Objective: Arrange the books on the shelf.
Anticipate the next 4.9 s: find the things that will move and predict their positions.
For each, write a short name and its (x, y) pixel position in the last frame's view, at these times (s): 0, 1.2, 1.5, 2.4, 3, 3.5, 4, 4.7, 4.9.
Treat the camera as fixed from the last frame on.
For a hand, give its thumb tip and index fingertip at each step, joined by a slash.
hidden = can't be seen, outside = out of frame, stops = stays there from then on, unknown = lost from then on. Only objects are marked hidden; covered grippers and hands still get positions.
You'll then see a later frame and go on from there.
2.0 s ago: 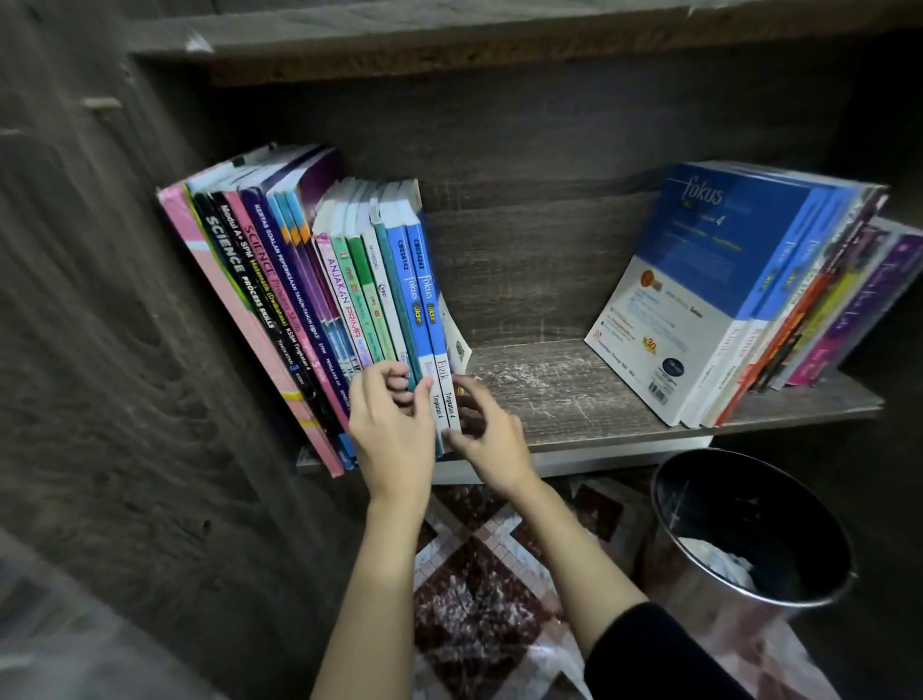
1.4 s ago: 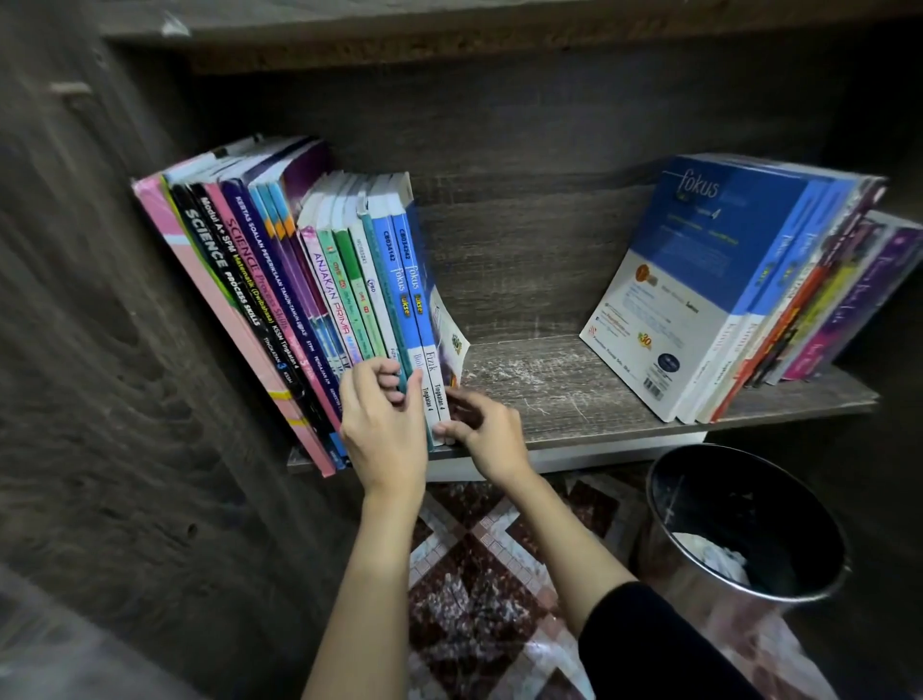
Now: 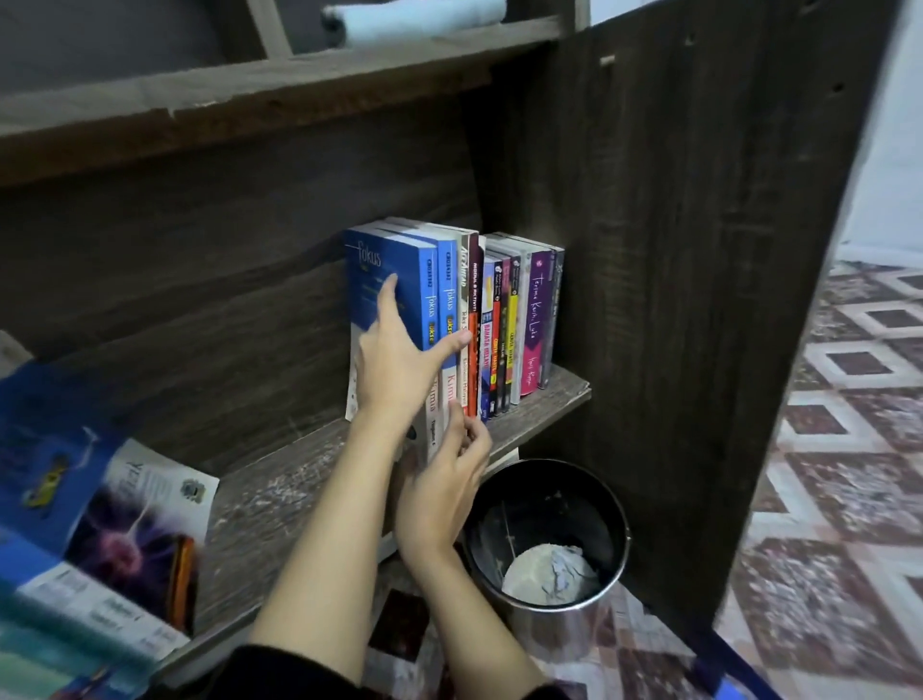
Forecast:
pair of blue Fokus Kimia textbooks: (421, 318) (287, 376) (213, 404) (82, 508) (94, 513) (89, 509) (42, 493) stops
bunch of STPM and Hot Tips books with cream, orange and black spines: (469, 310) (469, 310) (469, 310) (469, 310) (469, 310) (469, 310) (469, 310) (446, 313) (447, 312)
left hand: (468, 326)/(391, 270) (285, 356)/(194, 323) (215, 386)/(125, 359) (59, 521)/outside (85, 550)/outside (87, 547)/outside (167, 471)/(145, 448) (493, 335)/(424, 285) (476, 327)/(418, 286)
right hand: (411, 464)/(449, 403) (348, 500)/(357, 440) (295, 530)/(308, 466) (166, 623)/(182, 525) (196, 615)/(192, 532) (189, 615)/(204, 541) (343, 481)/(347, 441) (458, 435)/(483, 390) (452, 438)/(475, 394)

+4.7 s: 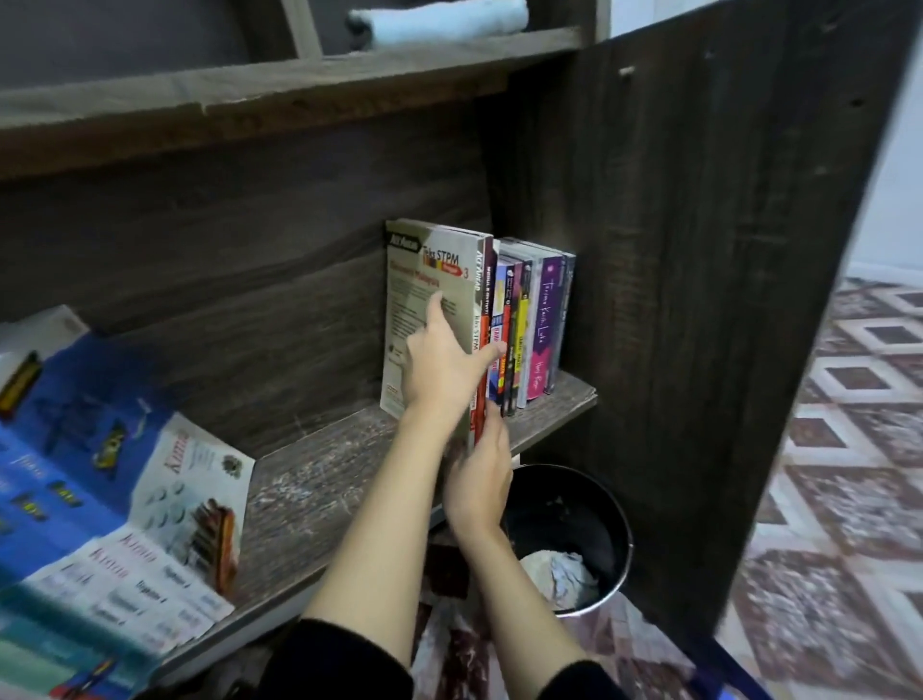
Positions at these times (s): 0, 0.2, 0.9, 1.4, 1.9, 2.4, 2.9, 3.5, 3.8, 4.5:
bunch of STPM and Hot Tips books with cream, orange and black spines: (459, 315) (459, 313) (351, 346) (153, 462) (154, 487) (159, 478) (165, 472) (162, 472) (159, 469) (158, 464)
left hand: (505, 338)/(436, 286) (488, 329)/(430, 288) (358, 356)/(300, 308) (160, 443)/(57, 420) (156, 515)/(62, 483) (146, 512)/(94, 511) (175, 519)/(88, 506) (179, 524)/(90, 510) (180, 513)/(88, 507) (436, 361)/(397, 336)
right hand: (466, 436)/(491, 392) (459, 439)/(483, 397) (383, 479)/(390, 407) (247, 566)/(232, 481) (227, 617)/(216, 513) (226, 602)/(236, 520) (246, 592)/(252, 534) (266, 573)/(262, 540) (271, 566)/(262, 532) (462, 422)/(502, 385)

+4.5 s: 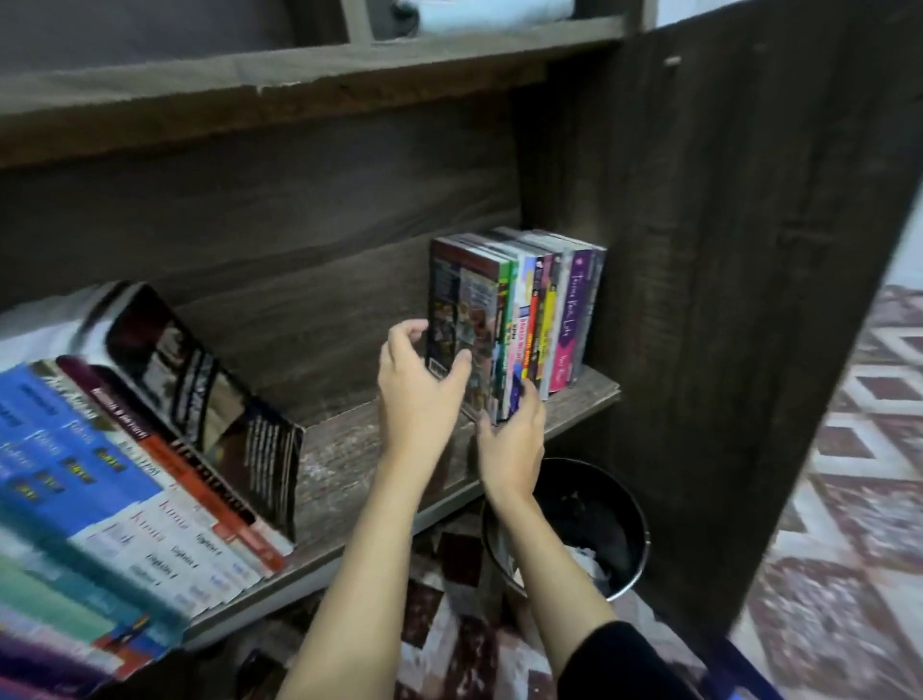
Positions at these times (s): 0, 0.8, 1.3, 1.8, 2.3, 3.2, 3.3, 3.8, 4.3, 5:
bunch of small books with dark, green and white spines: (487, 325) (483, 318) (470, 326) (392, 350) (272, 411) (258, 429) (257, 429) (259, 424) (245, 420) (245, 420)
left hand: (465, 347)/(428, 322) (507, 303)/(497, 258) (483, 307)/(472, 271) (401, 348)/(384, 311) (256, 397)/(232, 341) (184, 425)/(163, 378) (180, 417)/(161, 382) (207, 420)/(169, 359) (450, 338)/(406, 278) (549, 288)/(551, 233)
right hand: (486, 410)/(526, 376) (481, 410)/(503, 376) (475, 406)/(496, 376) (416, 436)/(423, 383) (291, 505)/(296, 443) (305, 505)/(291, 456) (297, 506)/(295, 459) (298, 504)/(304, 462) (500, 399)/(523, 374) (500, 396)/(538, 352)

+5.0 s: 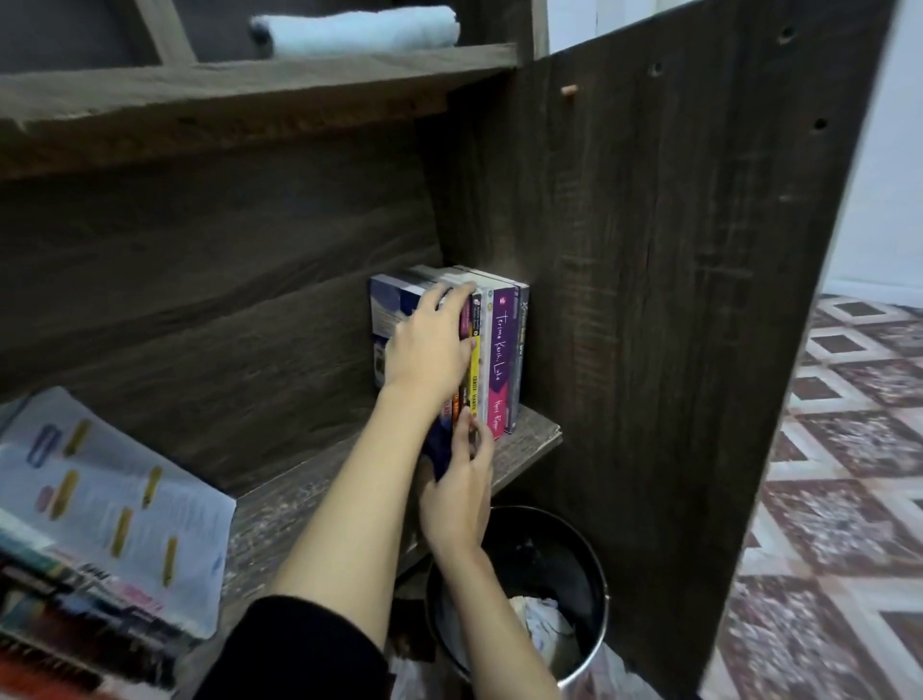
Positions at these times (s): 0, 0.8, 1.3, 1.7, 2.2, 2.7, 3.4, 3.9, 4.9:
bunch of comic books with blue, red and pink spines: (444, 361) (436, 374) (417, 392) (379, 406) (215, 495) (169, 521) (170, 525) (171, 527) (136, 508)
left hand: (471, 333)/(467, 272) (454, 335)/(437, 280) (416, 362)/(397, 304) (374, 381)/(357, 321) (190, 469)/(171, 392) (98, 520)/(66, 404) (74, 502)/(53, 426) (94, 491)/(46, 437) (477, 364)/(446, 281)
right hand: (429, 456)/(468, 401) (426, 454)/(459, 409) (424, 455)/(444, 403) (391, 477)/(407, 426) (223, 588)/(254, 515) (203, 638)/(211, 554) (233, 603)/(230, 561) (229, 594)/(229, 540) (468, 430)/(506, 396)

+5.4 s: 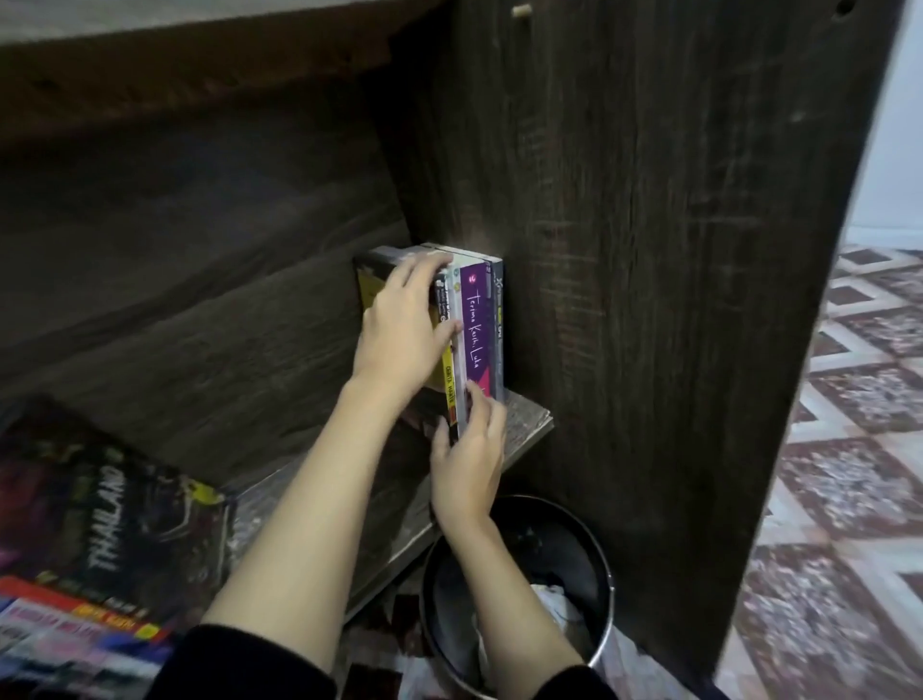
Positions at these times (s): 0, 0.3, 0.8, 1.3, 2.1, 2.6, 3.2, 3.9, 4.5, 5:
bunch of thin books with yellow-black and white spines: (440, 346) (435, 353) (381, 373) (199, 513) (98, 576) (78, 574) (48, 675) stops
thick purple novel and grey book: (480, 332) (480, 332) (480, 332) (480, 332) (480, 332) (480, 332) (480, 332) (469, 342) (390, 398) (208, 536)
left hand: (458, 318)/(446, 247) (448, 327)/(432, 261) (389, 362)/(368, 291) (207, 502)/(163, 404) (107, 567)/(26, 465) (94, 532)/(17, 456) (228, 472)/(186, 412) (485, 286)/(473, 237) (381, 368)/(365, 309) (196, 512)/(161, 440)
right hand: (441, 421)/(468, 382) (430, 423)/(454, 389) (394, 458)/(406, 403) (242, 629)/(251, 551) (222, 648)/(223, 557) (215, 626)/(230, 535) (395, 457)/(395, 438) (458, 420)/(496, 402) (401, 495)/(442, 451) (258, 628)/(315, 549)

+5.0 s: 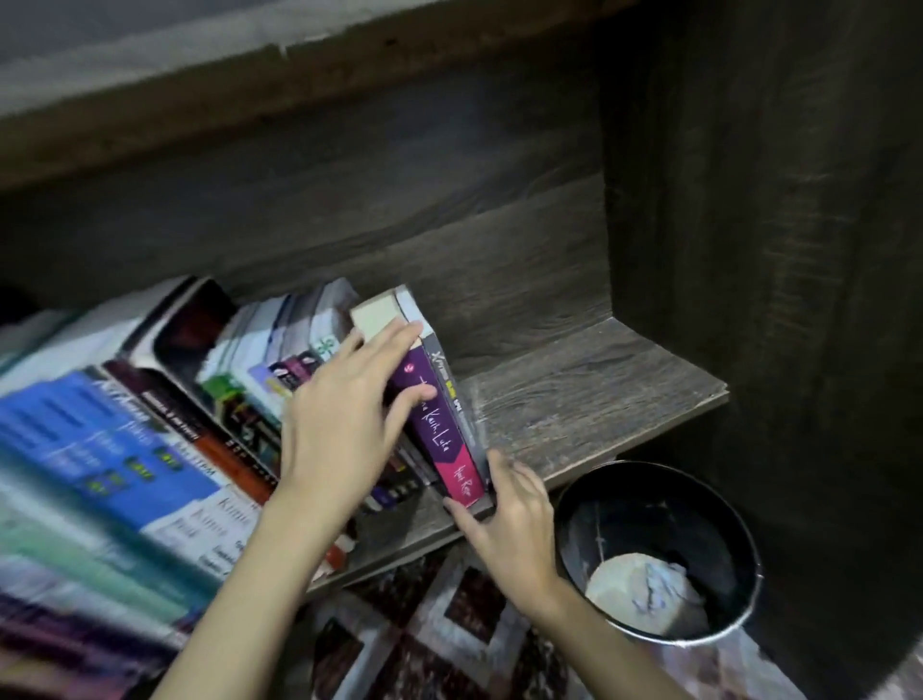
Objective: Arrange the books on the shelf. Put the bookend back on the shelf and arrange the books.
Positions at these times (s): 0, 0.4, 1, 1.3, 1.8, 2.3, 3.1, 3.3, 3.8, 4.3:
thick purple novel and grey book: (437, 408) (421, 415) (414, 388) (415, 380) (417, 379) (418, 378) (420, 380) stops
left hand: (436, 387)/(415, 329) (413, 389)/(396, 327) (390, 387)/(364, 323) (391, 388)/(364, 325) (388, 374)/(360, 320) (391, 373)/(361, 321) (386, 354)/(364, 294) (398, 389)/(391, 330) (596, 615)/(599, 572) outside
right hand: (445, 494)/(488, 450) (445, 502)/(466, 427) (447, 462)/(447, 387) (444, 457)/(447, 387) (457, 432)/(453, 395) (441, 443)/(459, 400) (454, 447)/(461, 408) (486, 455)/(487, 431) (721, 667)/(705, 619) outside

